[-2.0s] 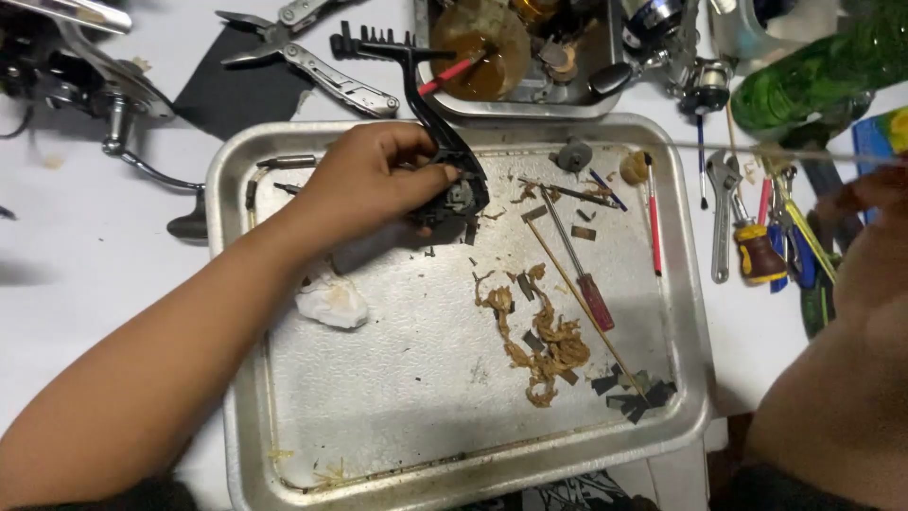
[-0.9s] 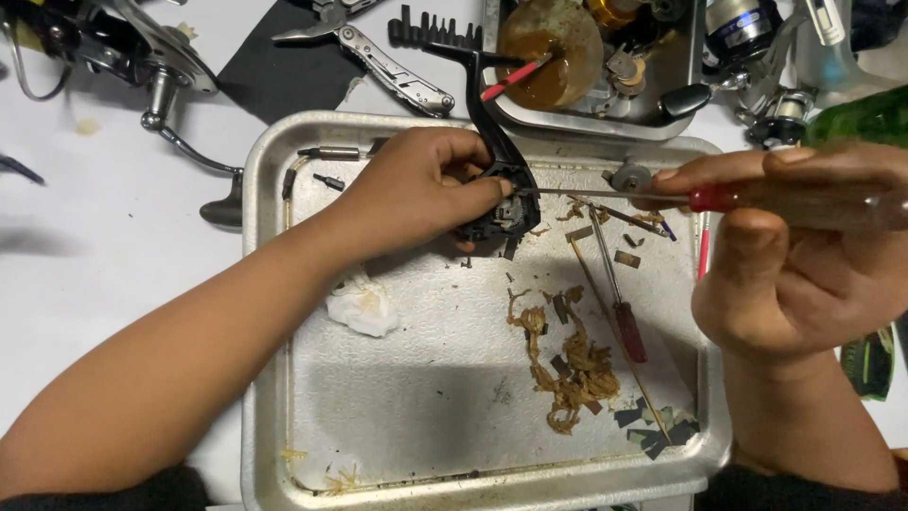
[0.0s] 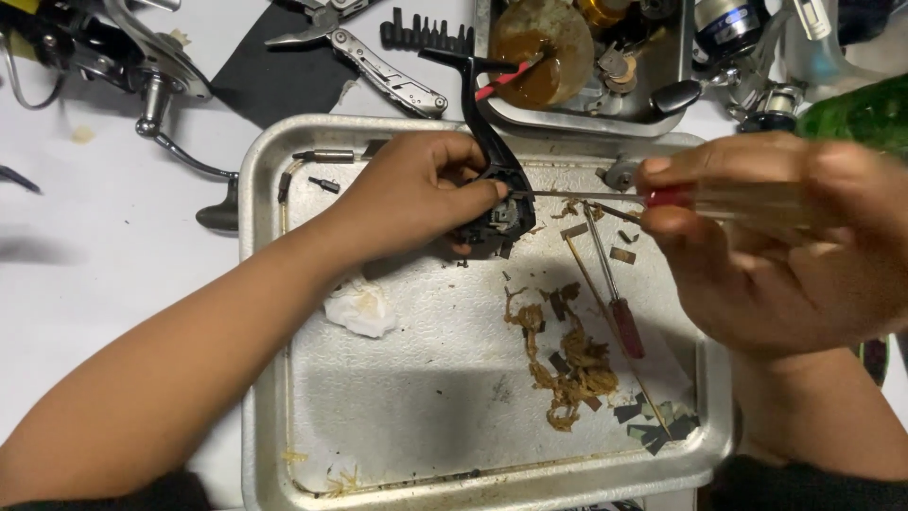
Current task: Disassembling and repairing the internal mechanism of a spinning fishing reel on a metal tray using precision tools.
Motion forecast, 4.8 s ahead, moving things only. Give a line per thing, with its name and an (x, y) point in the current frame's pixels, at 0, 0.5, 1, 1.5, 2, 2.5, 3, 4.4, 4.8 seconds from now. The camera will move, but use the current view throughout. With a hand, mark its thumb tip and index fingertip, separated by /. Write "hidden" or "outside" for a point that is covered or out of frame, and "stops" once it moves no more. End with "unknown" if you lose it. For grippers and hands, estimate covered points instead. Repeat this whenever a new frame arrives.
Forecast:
black fishing reel body: (497, 177) (497, 171) (495, 172) (493, 171) (494, 164) (485, 176) (484, 165) (473, 157) (474, 158)
long screwdriver with clear handle and red collar: (630, 196) (635, 184) (644, 181) (641, 178) (836, 184) (663, 360) hidden (620, 371) (620, 371)
small screwdriver with dark red handle: (611, 282) (611, 282) (611, 282) (611, 282) (611, 282) (611, 282) (608, 284) (599, 254) (595, 253)
left hand: (506, 191)/(496, 197) (500, 176)/(499, 192) (501, 177)/(499, 194) (500, 178)/(495, 196) (494, 172)/(491, 185) (496, 180)/(483, 181) (501, 205)/(493, 174) (490, 194)/(487, 178) (489, 196)/(487, 179)
right hand: (650, 196)/(706, 168) (745, 170)/(827, 137) (725, 167)/(868, 126) (694, 167)/(790, 140) (884, 199)/(874, 144) (643, 320)/(649, 267) (614, 325)/(618, 296) (610, 271)/(615, 270) (600, 275)/(605, 268)

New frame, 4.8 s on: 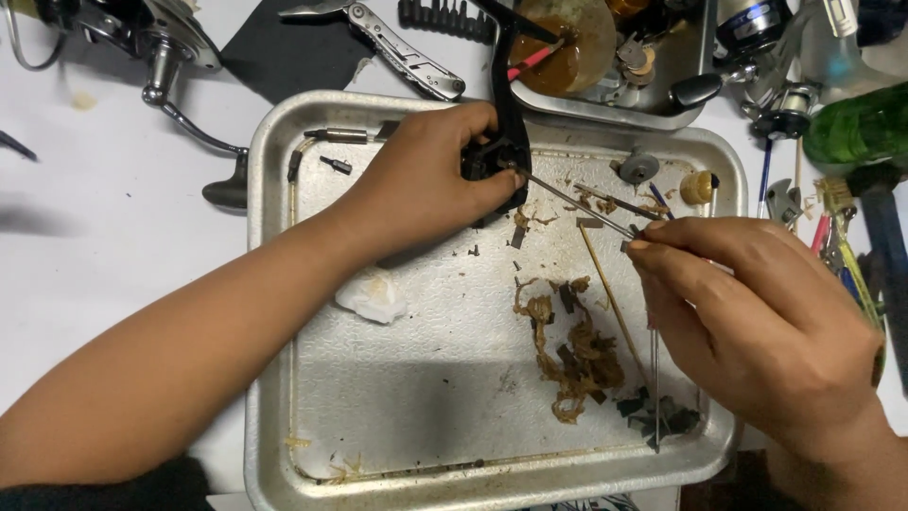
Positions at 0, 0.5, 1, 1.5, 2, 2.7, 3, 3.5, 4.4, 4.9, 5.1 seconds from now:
black fishing reel body: (502, 139) (498, 136) (499, 133) (500, 133) (497, 131) (495, 128) (496, 124) stops
small screwdriver with dark red handle: (633, 238) (616, 239) (626, 219) (625, 221) (625, 224) (623, 226) (627, 220) (623, 225) (626, 231) (632, 240) (631, 240)
left hand: (516, 179)/(513, 162) (513, 179)/(510, 161) (513, 180)/(502, 161) (513, 181)/(504, 163) (510, 177)/(493, 163) (507, 172)/(496, 157) (507, 172)/(492, 161) (505, 169)/(497, 154) (501, 164)/(489, 146) (510, 168)/(494, 152) (509, 165)/(495, 144)
right hand: (636, 262)/(642, 254) (632, 264)/(625, 240) (637, 244)/(644, 221) (631, 250)/(647, 214) (634, 241)/(653, 207) (626, 245)/(651, 216) (640, 242)/(654, 209) (634, 241)/(651, 205) (630, 250)/(650, 224) (637, 257)/(652, 224) (635, 260)/(644, 223)

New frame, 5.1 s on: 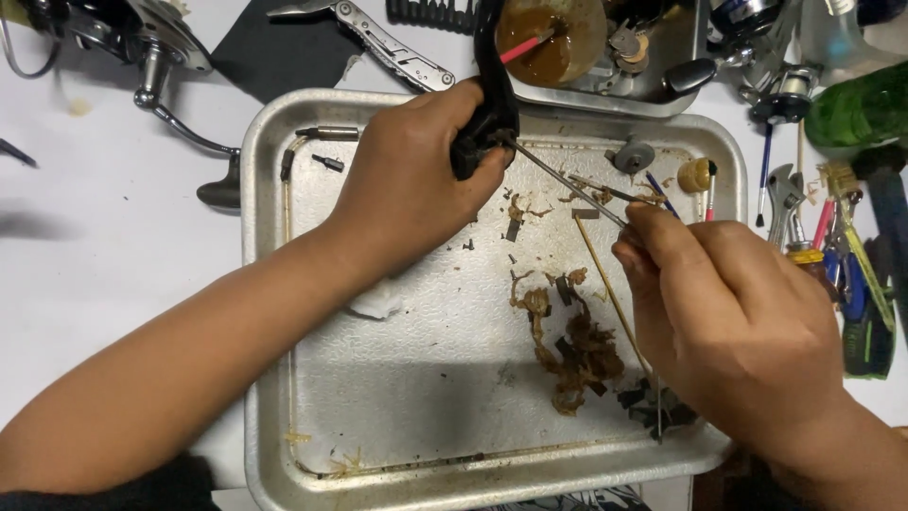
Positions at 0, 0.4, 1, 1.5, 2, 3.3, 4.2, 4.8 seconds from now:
black fishing reel body: (491, 111) (494, 107) (518, 123) (518, 145) (519, 148) (527, 121) (519, 139) (523, 143)
small screwdriver with dark red handle: (624, 226) (649, 227) (773, 149) (600, 158) (618, 164) (688, 112) (663, 324) (632, 328)
thin metal reel shaft: (619, 194) (619, 194) (619, 194) (619, 194) (619, 194) (619, 194) (619, 194) (636, 204)
left hand: (502, 156)/(487, 134) (516, 153)/(511, 122) (542, 163)/(538, 132) (540, 189)/(545, 160) (541, 198)/(541, 179) (524, 158)/(533, 148) (540, 175)/(545, 110) (509, 129)/(521, 143)
right hand: (630, 247)/(639, 210) (661, 239)/(675, 208) (720, 206)/(726, 178) (548, 193)/(547, 178) (553, 196)/(560, 194) (678, 132)/(654, 96) (657, 357)/(673, 324) (650, 216)/(653, 208)

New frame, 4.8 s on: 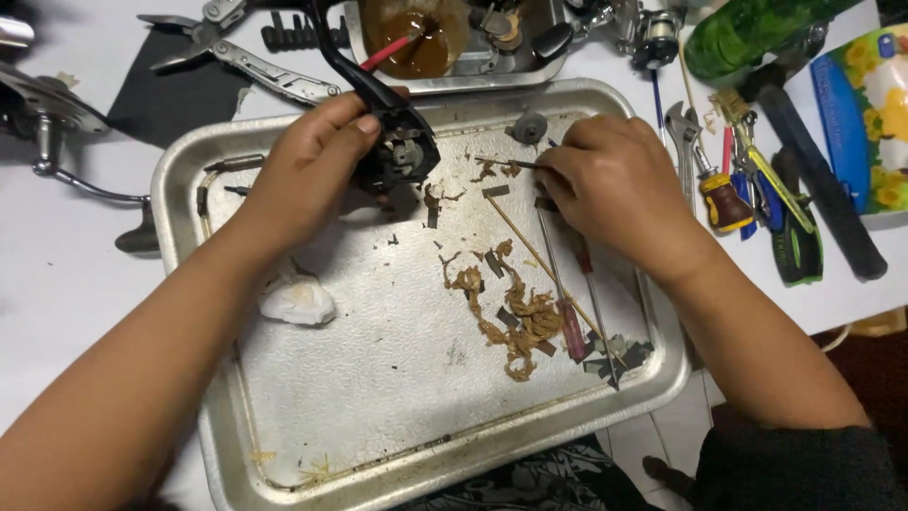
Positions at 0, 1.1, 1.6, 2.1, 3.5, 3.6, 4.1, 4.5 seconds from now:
black fishing reel body: (393, 131) (400, 132) (412, 136) (418, 130) (426, 179) (424, 180) (424, 189) (414, 188)
thin metal reel shaft: (531, 166) (599, 105) (573, 24) outside outside outside (351, 8) (337, 51)
left hand: (372, 121)/(396, 132) (360, 106)/(399, 150) (415, 198)/(413, 131) (420, 194)/(407, 99) (416, 184)/(443, 155) (410, 170)/(436, 151) (424, 218)/(451, 169) (433, 234)/(431, 201)
right hand: (548, 175)/(549, 167) (625, 121)/(594, 106) (600, 56)/(574, 48) (607, 20)/outside outside outside outside (384, 80)/(378, 15)

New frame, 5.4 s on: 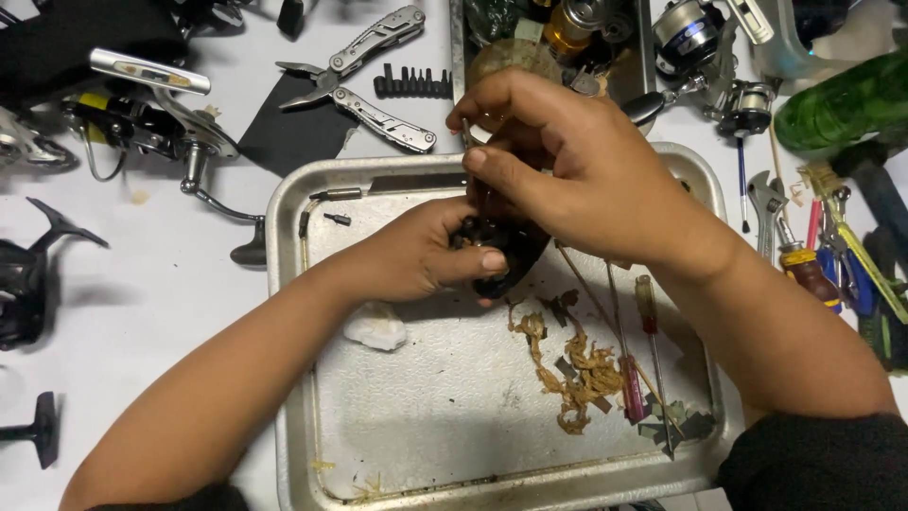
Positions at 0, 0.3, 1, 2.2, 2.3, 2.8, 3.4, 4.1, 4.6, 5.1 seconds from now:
black fishing reel body: (506, 251) (506, 254) (504, 251) (503, 175) (506, 174) (522, 178) (542, 168) (549, 166) (545, 174) (541, 179)
thin metal reel shaft: (471, 177) (473, 179) (482, 166) (413, 133) (417, 136) (429, 145) (430, 156) (435, 154) (444, 163) (445, 167)
left hand: (502, 263)/(508, 253) (503, 266)/(513, 248) (502, 259)/(517, 230) (457, 161)/(496, 156) (457, 163)/(498, 152) (480, 176)/(515, 130) (472, 177)/(468, 113) (472, 173)/(456, 104) (484, 186)/(477, 127) (472, 171)/(482, 142)
right hand: (468, 155)/(454, 124) (470, 155)/(455, 127) (477, 145)/(469, 105) (517, 224)/(538, 162) (515, 230)/(577, 124) (529, 224)/(543, 125) (553, 210)/(579, 105) (559, 209)/(589, 105) (557, 215)/(585, 111) (551, 215)/(580, 112)

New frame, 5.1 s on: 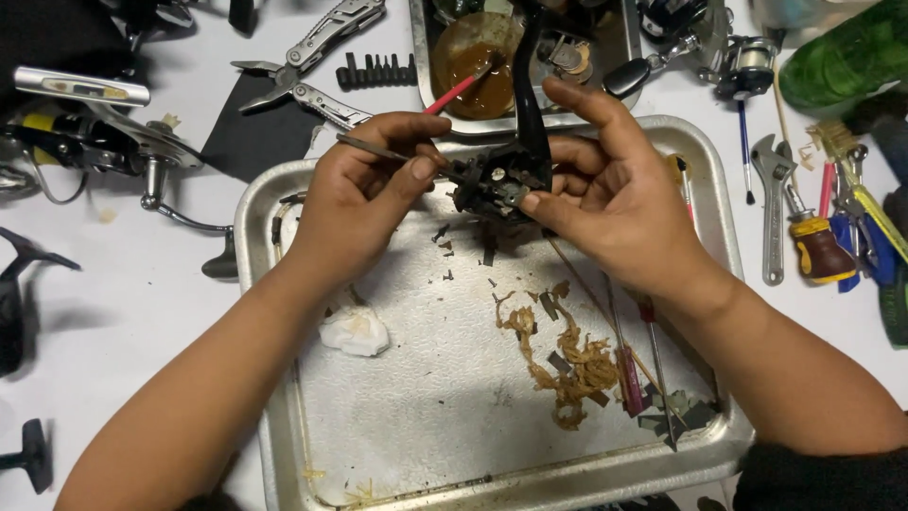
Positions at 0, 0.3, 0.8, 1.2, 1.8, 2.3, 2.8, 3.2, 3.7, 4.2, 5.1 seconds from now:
thin metal reel shaft: (404, 160) (403, 160) (410, 162) (407, 160) (411, 168) (412, 165) (413, 163) (412, 161) (407, 164) (406, 168) (418, 181)
left hand: (432, 162)/(445, 129) (431, 163)/(445, 134) (437, 165)/(450, 136) (438, 167)/(450, 141) (441, 174)/(452, 140) (442, 178)/(440, 128) (441, 175)/(439, 143) (436, 172)/(442, 159) (439, 173)/(435, 167) (439, 173)/(432, 172) (456, 192)/(450, 180)
right hand: (524, 204)/(549, 87) (527, 205)/(546, 92) (529, 202)/(545, 98) (534, 189)/(530, 172) (524, 198)/(528, 181) (528, 201)/(529, 184) (526, 197)/(530, 183) (528, 198)/(531, 183) (528, 202)/(529, 186) (525, 202)/(531, 190) (523, 208)/(526, 190)

